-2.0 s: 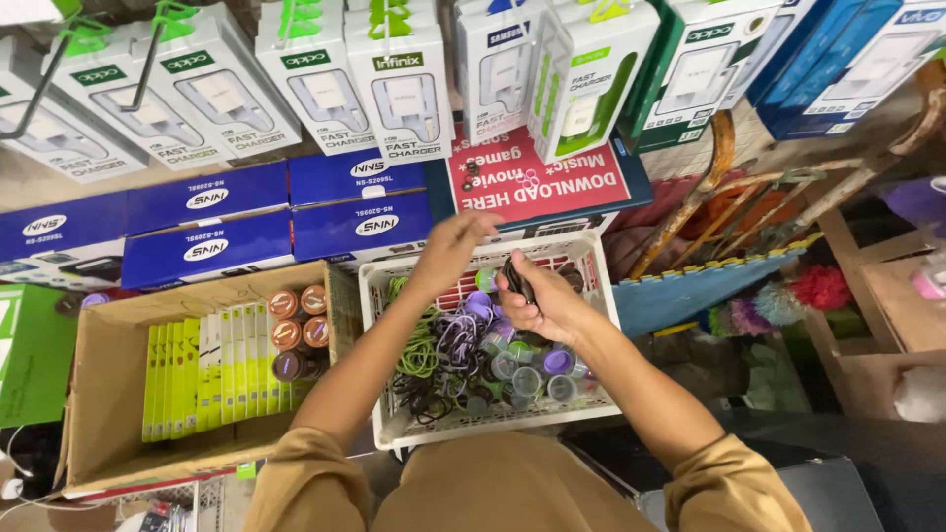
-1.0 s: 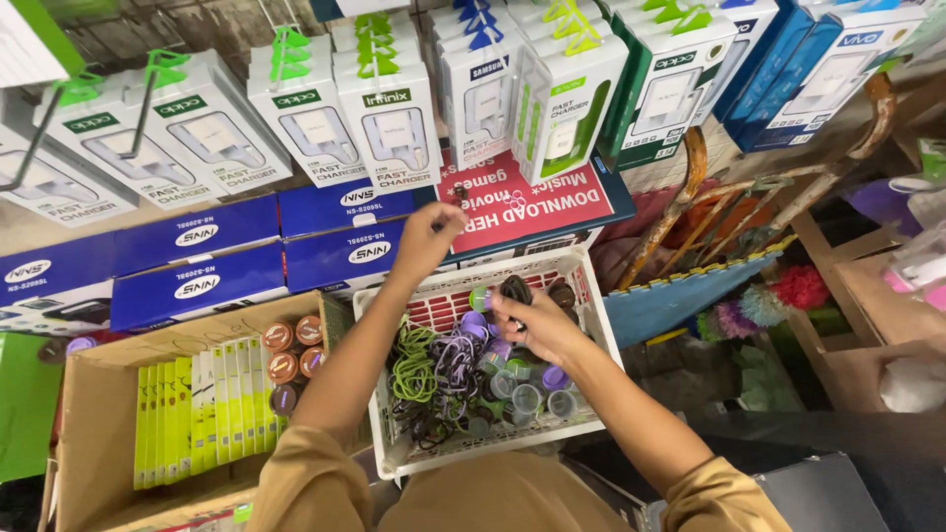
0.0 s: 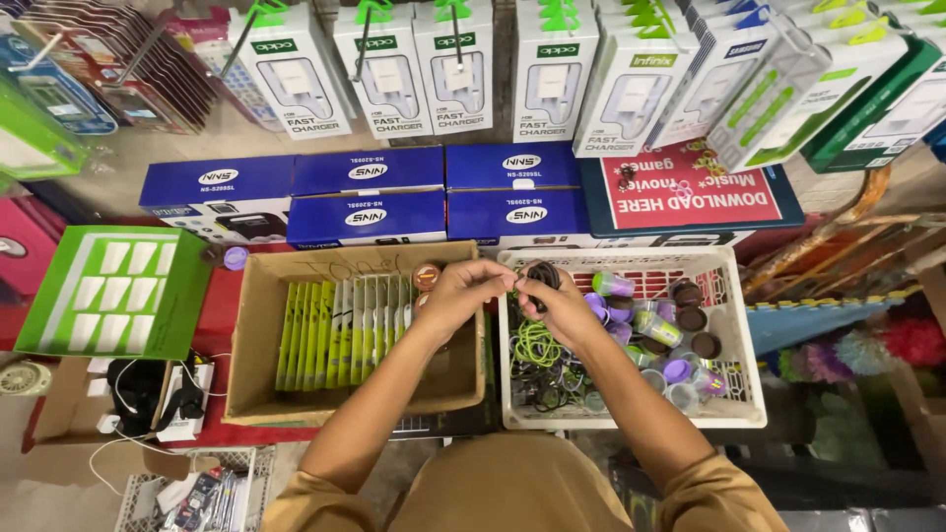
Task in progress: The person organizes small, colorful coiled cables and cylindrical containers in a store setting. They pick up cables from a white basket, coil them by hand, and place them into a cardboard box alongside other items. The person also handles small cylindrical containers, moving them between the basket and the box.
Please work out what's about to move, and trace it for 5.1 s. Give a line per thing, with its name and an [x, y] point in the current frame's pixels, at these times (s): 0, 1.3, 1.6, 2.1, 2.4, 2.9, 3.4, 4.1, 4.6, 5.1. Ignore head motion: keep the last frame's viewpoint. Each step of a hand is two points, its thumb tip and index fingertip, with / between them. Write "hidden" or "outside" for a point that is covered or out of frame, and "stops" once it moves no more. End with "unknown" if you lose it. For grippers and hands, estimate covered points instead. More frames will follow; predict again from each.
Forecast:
coiled black cable: [541, 279] [509, 283] [506, 285] [497, 292] [496, 286] [494, 290] [496, 301] [503, 333] [490, 336] [475, 311]
small black elastic band: hidden [468, 287] hidden hidden hidden hidden [452, 305] [484, 320] hidden hidden
left hand: [506, 282]/[514, 278] [474, 288]/[484, 283] [480, 293]/[487, 290] [480, 305]/[487, 297] [469, 300]/[477, 300] [485, 324]/[495, 305] [477, 326]/[478, 289] [483, 340]/[487, 326] [478, 353]/[494, 323] [472, 326]/[475, 305]
right hand: [521, 283]/[522, 281] [474, 297]/[496, 297] [479, 303]/[492, 299] [461, 313]/[492, 306] [466, 305]/[486, 304] [465, 309]/[495, 305] [473, 310]/[480, 312] [491, 334]/[469, 340] [481, 347]/[472, 371] [495, 309]/[482, 308]

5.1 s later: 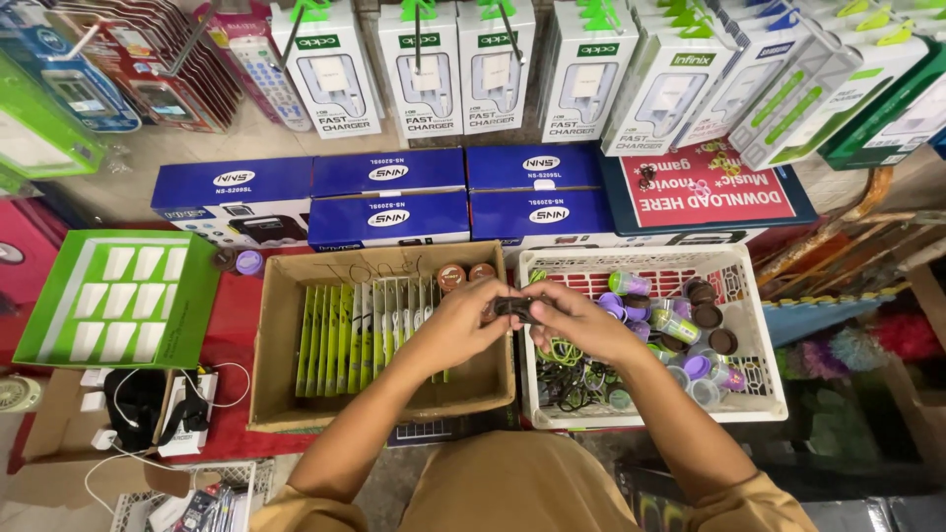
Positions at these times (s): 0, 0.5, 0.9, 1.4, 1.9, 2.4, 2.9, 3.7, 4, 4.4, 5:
coiled black cable: [513, 307] [506, 289] [521, 292] [524, 290] [527, 280] [527, 302] [524, 285] [515, 302] [516, 301] [517, 313] [517, 294]
left hand: [512, 322]/[514, 301] [510, 304]/[509, 275] [511, 312]/[509, 277] [525, 313]/[513, 296] [525, 305]/[532, 307] [521, 316]/[523, 293] [517, 317]/[522, 301] [477, 287]/[481, 306] [524, 353]/[534, 325] [503, 321]/[518, 299] [517, 334]/[535, 307]
right hand: [533, 305]/[516, 305] [529, 288]/[516, 279] [527, 297]/[522, 284] [548, 286]/[539, 278] [551, 272]/[544, 268] [535, 301]/[528, 296] [545, 282]/[541, 272] [540, 304]/[546, 293] [540, 298]/[540, 289] [531, 319]/[527, 310] [540, 293]/[537, 283]

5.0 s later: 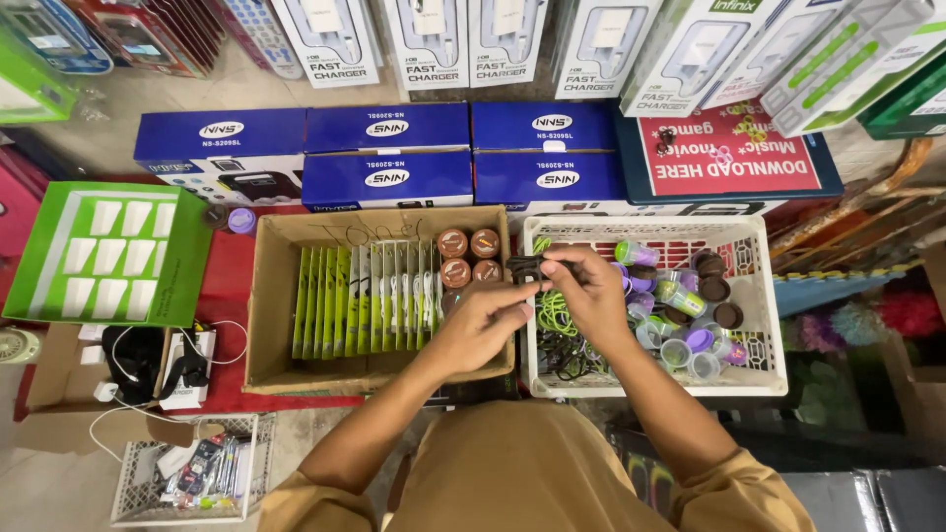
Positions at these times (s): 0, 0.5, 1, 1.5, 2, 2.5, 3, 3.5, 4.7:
coiled black cable: [526, 267] [524, 263] [529, 263] [527, 278] [517, 271] [506, 283] [539, 286] [620, 284] [718, 302]
left hand: [525, 310]/[546, 283] [528, 302]/[535, 271] [527, 289]/[531, 242] [512, 293]/[521, 256] [497, 275]/[505, 257] [497, 304]/[504, 271] [521, 305]/[529, 278] [604, 296]/[609, 271] [702, 313]/[698, 295]
right hand: [550, 266]/[548, 255] [549, 264]/[547, 255] [552, 257]/[544, 250] [541, 295]/[543, 266] [525, 295]/[541, 261] [519, 296]/[521, 282] [549, 303]/[562, 271] [628, 301]/[636, 272] [748, 296]/[720, 283]

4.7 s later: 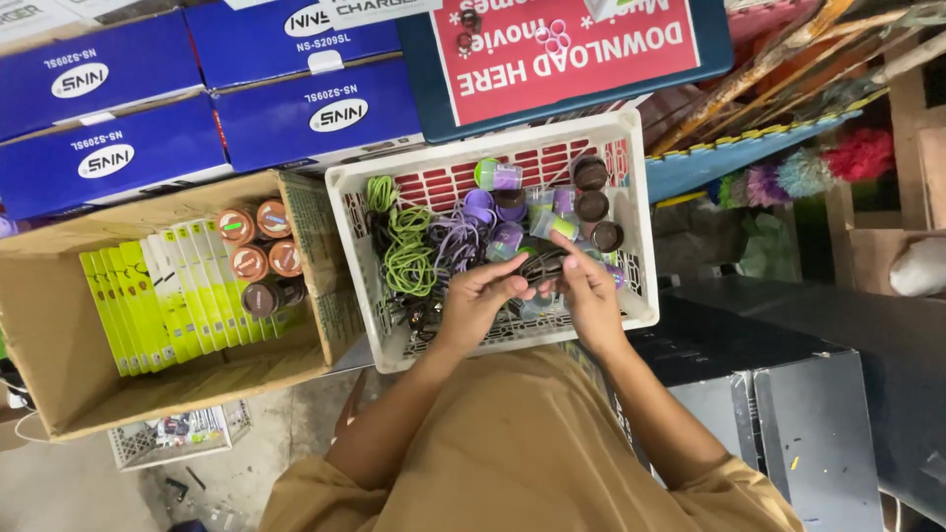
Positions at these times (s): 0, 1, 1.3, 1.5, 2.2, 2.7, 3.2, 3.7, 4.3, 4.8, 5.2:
coiled black cable: [542, 266] [609, 235] [598, 242] [576, 251] [528, 283] [499, 280] [456, 216] [458, 235] [463, 243] [456, 265] hidden
clear plastic container: [511, 283] [511, 283] [511, 283] [511, 283] [514, 285] [500, 279] [459, 213] [460, 232] [465, 241] [459, 262] [419, 287]
brown container lid: [508, 195] [508, 195] [508, 195] [508, 195] [508, 195] [508, 195] [508, 195] hidden hidden [520, 224] [416, 267]
left hand: [520, 284]/[524, 257] [470, 223]/[477, 202] [450, 234]/[457, 217] [503, 285]/[495, 247] [518, 306]/[506, 269] [509, 302]/[489, 264] [471, 239]/[443, 200] [473, 251]/[448, 214] [474, 262]/[455, 222] [466, 287]/[449, 241] [417, 309]/[396, 251]
right hand: [570, 260]/[551, 236] [640, 230]/[625, 220] [627, 241]/[616, 232] [601, 251]/[597, 242] [540, 298]/[546, 278] [530, 287]/[533, 268] [510, 153]/[513, 135] [500, 217]/[501, 202] [509, 218]/[504, 204] [506, 228]/[510, 218] [439, 282]/[422, 259]

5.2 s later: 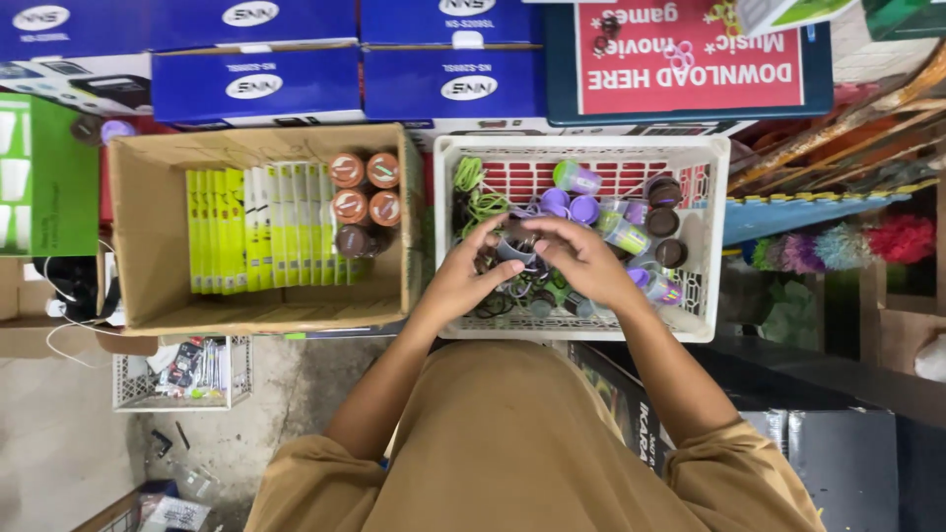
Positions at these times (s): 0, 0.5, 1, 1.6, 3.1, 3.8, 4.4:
clear plastic container: [514, 253] [422, 274] [372, 276] [347, 270] [358, 253] [363, 262] hidden
brown container lid: [519, 232] [425, 246] [380, 250] [360, 250] [359, 248] [363, 256] hidden
dark-lidded labelled container: [352, 239] [352, 239] [352, 239] [352, 239] [353, 238] [372, 249] [334, 255]
left hand: [518, 268]/[505, 214] [429, 274]/[423, 227] [385, 309]/[369, 238] [364, 293]/[359, 240] [338, 266]/[325, 227] [366, 277]/[350, 238] [328, 272]/[312, 241]
right hand: [538, 249]/[526, 226] [416, 314]/[428, 233] [375, 311]/[385, 240] [344, 312]/[350, 239] [371, 274]/[356, 233] [374, 279]/[359, 242] [397, 265]/[382, 246]

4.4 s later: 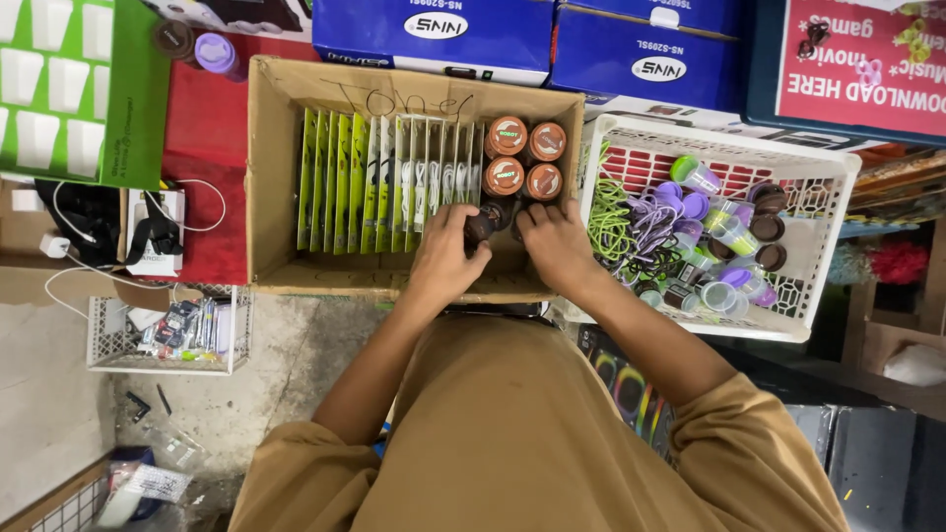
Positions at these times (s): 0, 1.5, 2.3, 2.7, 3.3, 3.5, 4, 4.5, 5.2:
dark-lidded labelled container: [480, 226] [479, 224] [465, 218] [463, 220] [467, 224] [469, 224] [509, 226] [542, 220] [536, 224]
left hand: [484, 245]/[471, 209] [485, 241]/[475, 204] [472, 232]/[463, 198] [471, 232]/[461, 197] [476, 237]/[468, 202] [477, 237]/[468, 202] [515, 246]/[508, 204] [547, 240]/[545, 204] [542, 240]/[540, 207]
right hand: [541, 244]/[528, 222] [530, 233]/[524, 213] [529, 230]/[519, 206] [526, 231]/[515, 211] [529, 226]/[523, 209] [528, 226]/[526, 214] [541, 254]/[545, 215] [577, 231]/[565, 201] [557, 243]/[547, 225]

